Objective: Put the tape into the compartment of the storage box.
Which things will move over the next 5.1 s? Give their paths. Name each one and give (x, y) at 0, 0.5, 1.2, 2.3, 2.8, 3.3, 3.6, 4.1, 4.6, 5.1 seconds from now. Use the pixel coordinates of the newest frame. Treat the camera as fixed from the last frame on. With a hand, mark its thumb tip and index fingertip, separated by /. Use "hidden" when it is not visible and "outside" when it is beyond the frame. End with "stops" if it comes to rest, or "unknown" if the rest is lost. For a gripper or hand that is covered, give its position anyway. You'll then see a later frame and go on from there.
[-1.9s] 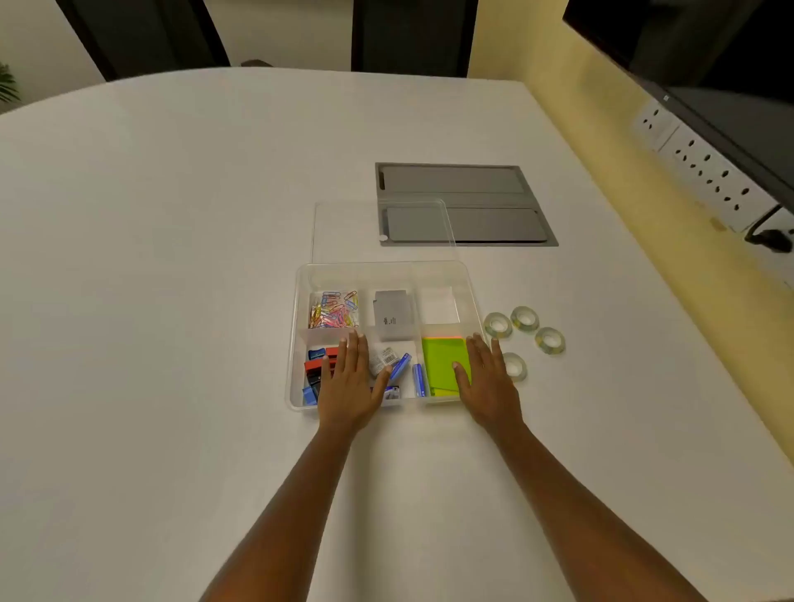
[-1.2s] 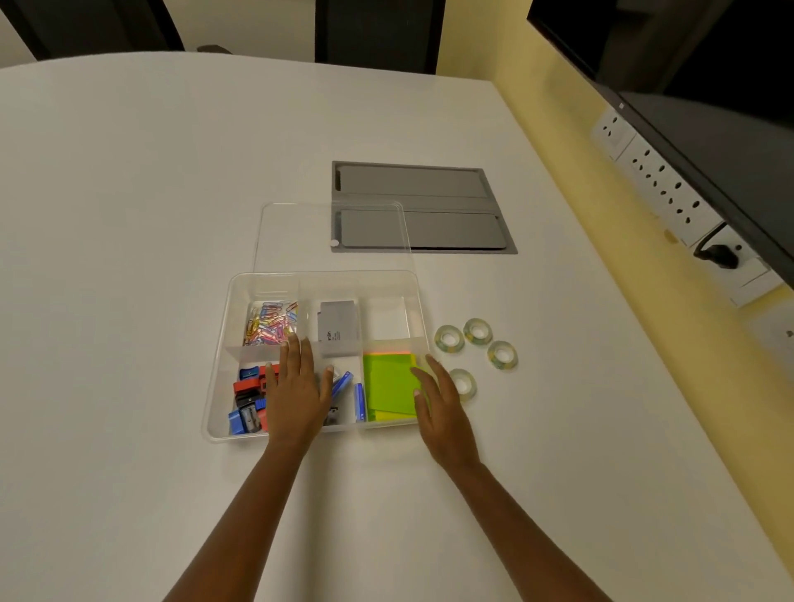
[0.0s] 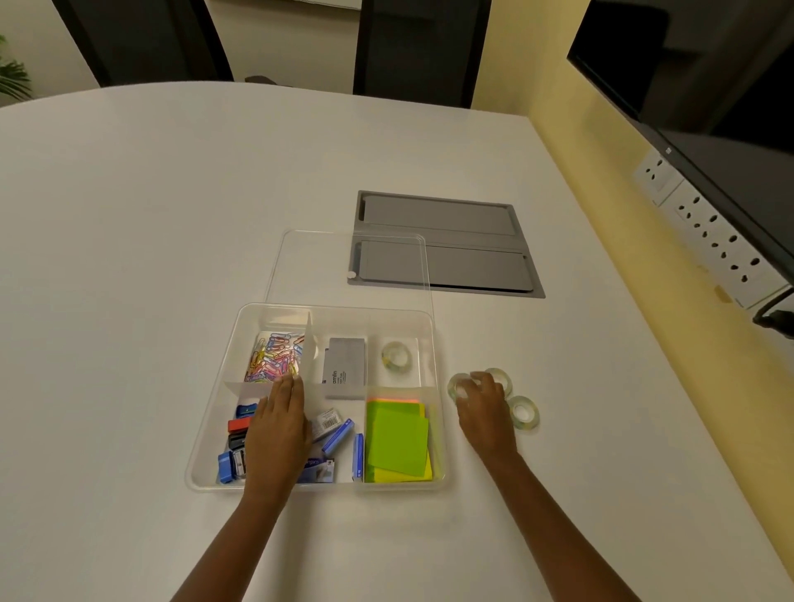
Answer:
clear tape roll: (462, 387) (413, 359) (405, 376) hidden hidden hidden hidden hidden hidden hidden
clear tape roll: (524, 412) (524, 412) (522, 411) (403, 404) stops
clear tape roll: (499, 380) (499, 380) (499, 380) (498, 383) (416, 345) (401, 376) (401, 376) (400, 369) (404, 361) (402, 359)
clear compartment storage box: (324, 395) (324, 395) (324, 395) (324, 395) (324, 395) (328, 401) (326, 421) stops
left hand: (309, 435)/(296, 393) (306, 427)/(296, 390) (307, 423)/(296, 389) (306, 418)/(295, 384) (306, 416)/(295, 382) (305, 421)/(295, 387) (305, 447)/(297, 416) (321, 413)/(301, 373) (322, 410)/(301, 378) (322, 407)/(302, 378)
right hand: (463, 395)/(461, 382) (420, 370)/(419, 360) (503, 418)/(519, 403) (494, 400)/(504, 387) (417, 357)/(417, 347) (418, 381)/(414, 363) (422, 396)/(414, 381) (413, 367)/(409, 364) (421, 366)/(413, 356) (397, 381)/(398, 375)

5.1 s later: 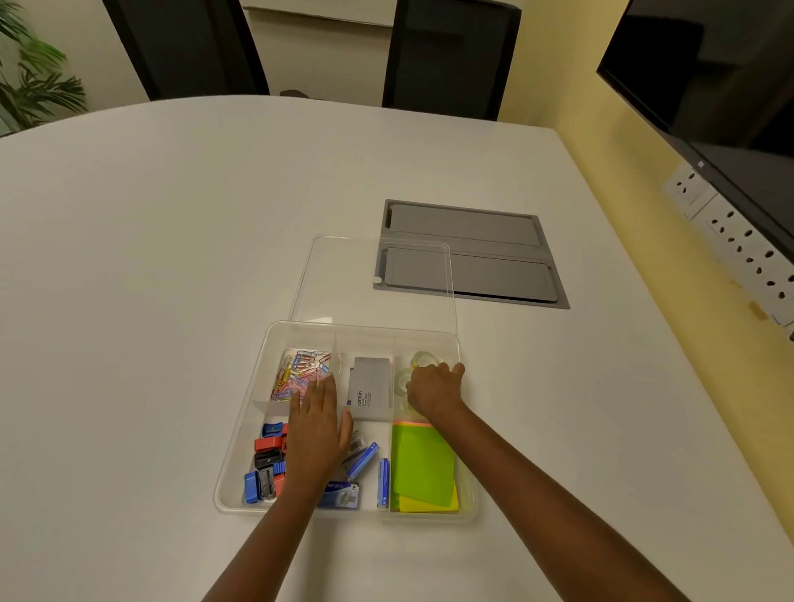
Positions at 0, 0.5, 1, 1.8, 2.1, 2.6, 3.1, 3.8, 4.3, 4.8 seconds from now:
clear tape roll: (435, 399) (435, 399) (435, 399) (431, 407) (430, 409) (408, 382) stops
right hand: (420, 384)/(421, 379) (436, 385)/(438, 374) (444, 373)/(436, 370) (411, 410)/(425, 398) (432, 406)/(435, 403) (417, 397)/(405, 382) (435, 369)/(424, 357) (422, 381)/(410, 361) (425, 369)/(407, 357) (425, 371)/(412, 365)

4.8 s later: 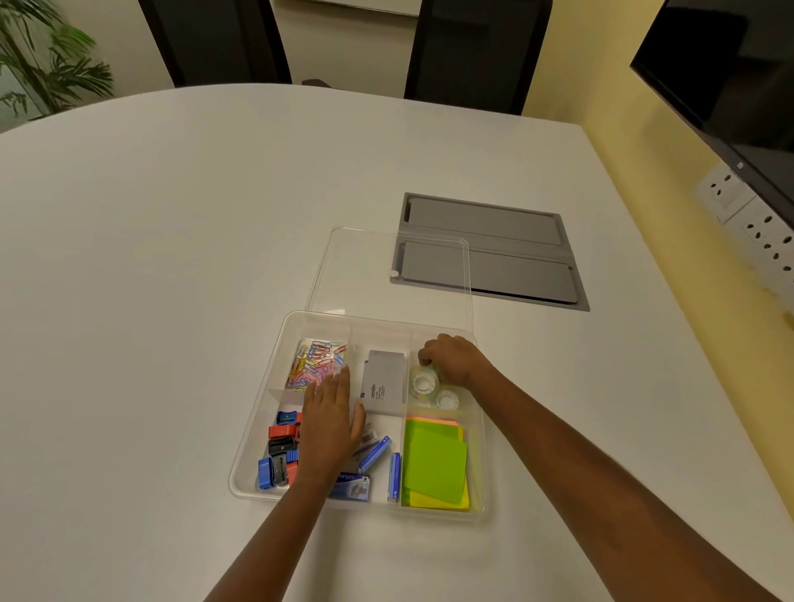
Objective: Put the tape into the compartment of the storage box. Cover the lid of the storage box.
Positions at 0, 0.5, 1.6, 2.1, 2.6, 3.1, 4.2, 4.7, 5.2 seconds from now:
clear plastic lid: (393, 274) (393, 274) (393, 274) (393, 274) (393, 274) (393, 274) (385, 221) (408, 206) (427, 217)
left hand: (358, 398)/(343, 366) (359, 398)/(342, 364) (360, 396)/(342, 363) (289, 392)/(268, 365) (283, 382)/(290, 366) (286, 321)/(303, 334) (284, 221)/(281, 205) (271, 119)/(266, 112) (238, 132)/(236, 119)
right hand: (439, 367)/(427, 361) (433, 381)/(427, 358) (459, 386)/(468, 356) (466, 406)/(481, 375) (469, 403)/(485, 374) (485, 349)/(489, 340) (478, 237)/(477, 237) (541, 240)/(526, 236) (577, 283)/(580, 276)

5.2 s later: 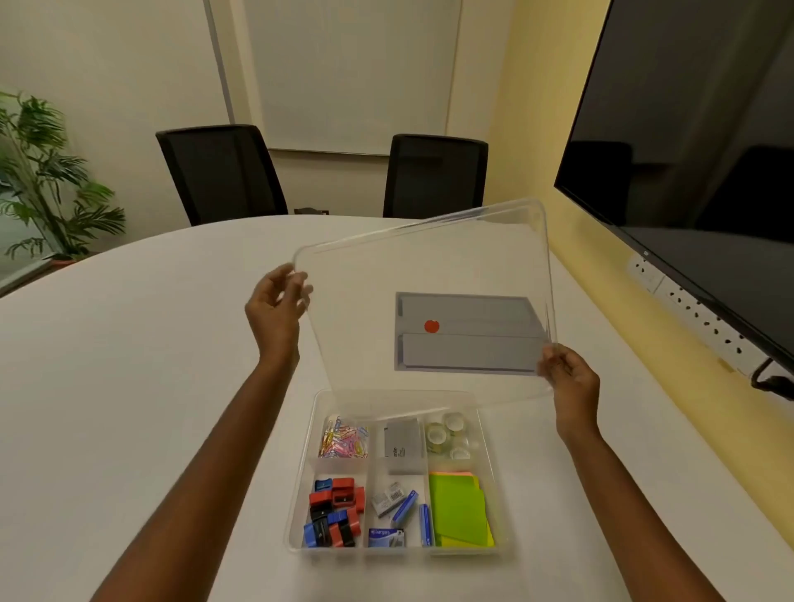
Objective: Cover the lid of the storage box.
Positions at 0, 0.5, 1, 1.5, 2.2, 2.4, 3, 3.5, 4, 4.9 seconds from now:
clear plastic lid: (428, 315) (412, 412) (396, 458) (398, 465) stops
left hand: (297, 275)/(293, 265) (314, 445)/(310, 436) (295, 484)/(289, 476) (292, 484)/(293, 476) (289, 504)/(291, 512) (291, 503)/(291, 510) (302, 455)/(297, 463) (308, 434)/(309, 443) (316, 396)/(314, 400) (322, 390)/(319, 393)
right hand: (545, 352)/(545, 347) (512, 441)/(507, 434) (497, 490)/(499, 477) (496, 501)/(498, 492) (494, 535)/(494, 534) (496, 529)/(498, 530) (481, 460)/(486, 473) (472, 391)/(473, 410) stops

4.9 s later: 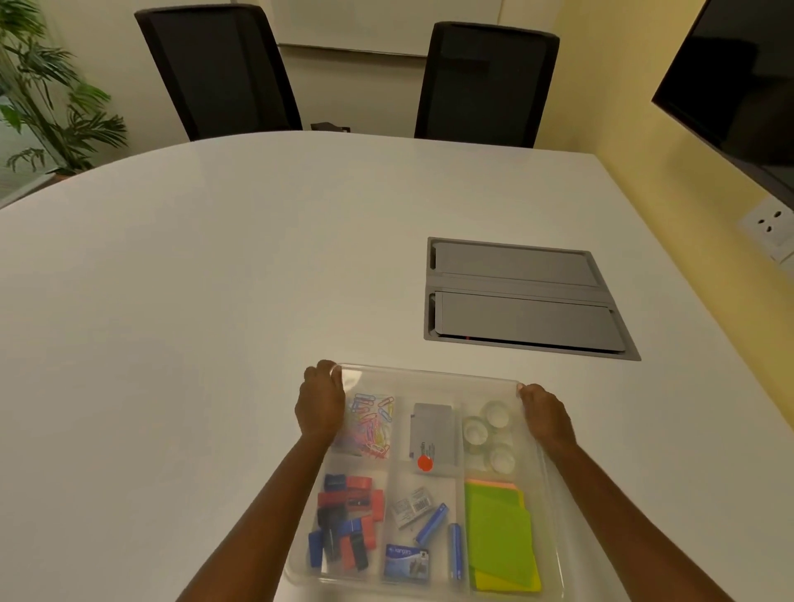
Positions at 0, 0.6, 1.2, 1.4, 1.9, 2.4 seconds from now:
clear tape roll: (501, 459) (502, 462) (502, 466) (504, 469) (507, 436) (506, 417)
clear tape roll: (476, 432) (476, 432) (474, 438) (476, 440) (479, 405) (479, 388)
clear tape roll: (498, 415) (498, 415) (496, 418) (496, 420) (501, 389) (497, 375)
clear plastic lid: (427, 474) (425, 482) (425, 488) (426, 493) (434, 444) (435, 427)
clear compartment storage box: (426, 480) (426, 480) (424, 487) (425, 490) (432, 444) (433, 425)
left hand: (336, 368)/(332, 369) (368, 454)/(347, 405) (405, 545)/(371, 468) (411, 581)/(376, 487) (417, 524)/(389, 436) (424, 503)/(391, 417)

